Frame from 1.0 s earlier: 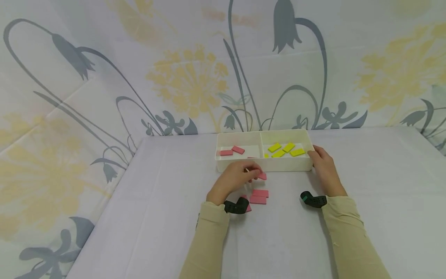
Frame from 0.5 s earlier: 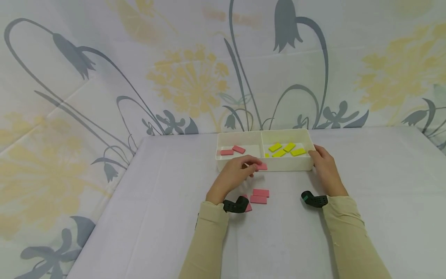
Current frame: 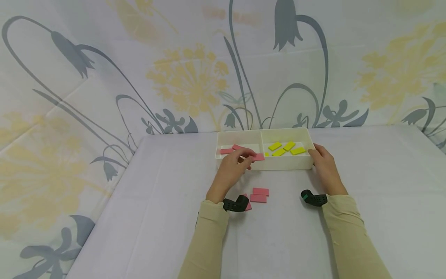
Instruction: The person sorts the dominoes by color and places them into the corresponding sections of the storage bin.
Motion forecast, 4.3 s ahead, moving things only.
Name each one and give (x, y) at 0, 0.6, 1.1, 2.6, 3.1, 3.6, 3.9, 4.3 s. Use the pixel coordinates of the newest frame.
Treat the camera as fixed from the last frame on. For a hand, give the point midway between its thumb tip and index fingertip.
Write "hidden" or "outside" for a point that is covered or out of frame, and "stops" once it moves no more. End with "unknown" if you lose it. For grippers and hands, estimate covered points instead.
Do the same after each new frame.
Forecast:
pink domino: (257, 157) (254, 152) (250, 152) (249, 147) stops
left hand: (255, 157) (253, 153) (252, 152) (252, 154) (254, 153) (258, 164) (261, 173) (259, 183)

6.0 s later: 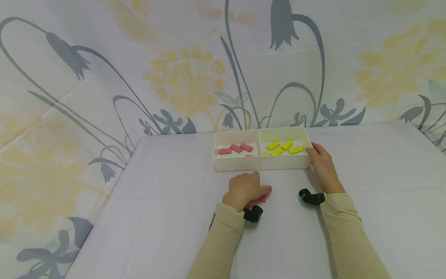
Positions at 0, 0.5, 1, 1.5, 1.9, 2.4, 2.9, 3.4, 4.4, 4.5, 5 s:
pink domino: hidden hidden hidden (260, 172) (262, 167) (262, 162) (255, 159) (250, 152) (239, 148) (239, 149) (244, 153)
left hand: (263, 189) (263, 184) (262, 179) (264, 175) (268, 172) (267, 167) (261, 162) (249, 151) (239, 148) stops

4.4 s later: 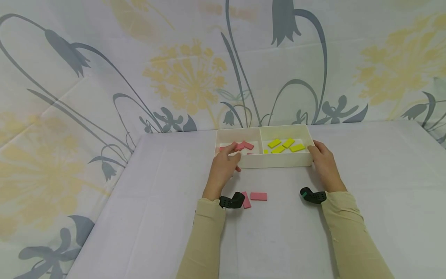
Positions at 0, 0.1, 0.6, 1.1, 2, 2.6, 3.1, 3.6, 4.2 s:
left hand: (240, 147) (240, 147) (241, 148) (243, 147) (259, 164) (263, 183) (269, 194) (266, 191) (266, 189)

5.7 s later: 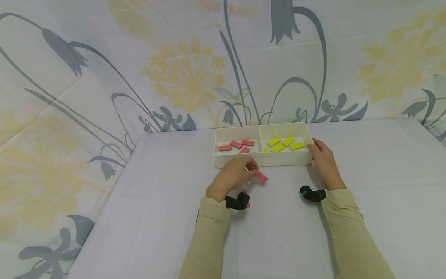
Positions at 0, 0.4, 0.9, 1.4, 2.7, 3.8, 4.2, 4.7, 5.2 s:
pink domino: (261, 177) (261, 168) (258, 163) (253, 157) (239, 145) (234, 151) stops
left hand: (259, 170) (258, 163) (257, 159) (250, 154) (235, 147) (236, 150) (240, 150) (242, 149) (250, 157)

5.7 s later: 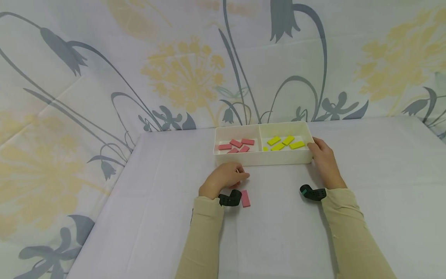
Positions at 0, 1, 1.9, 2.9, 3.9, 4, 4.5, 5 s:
pink domino: (245, 198) (245, 198) (251, 189) (254, 163) (252, 143) stops
left hand: (247, 178) (250, 188) (254, 181) (254, 161) (253, 147) stops

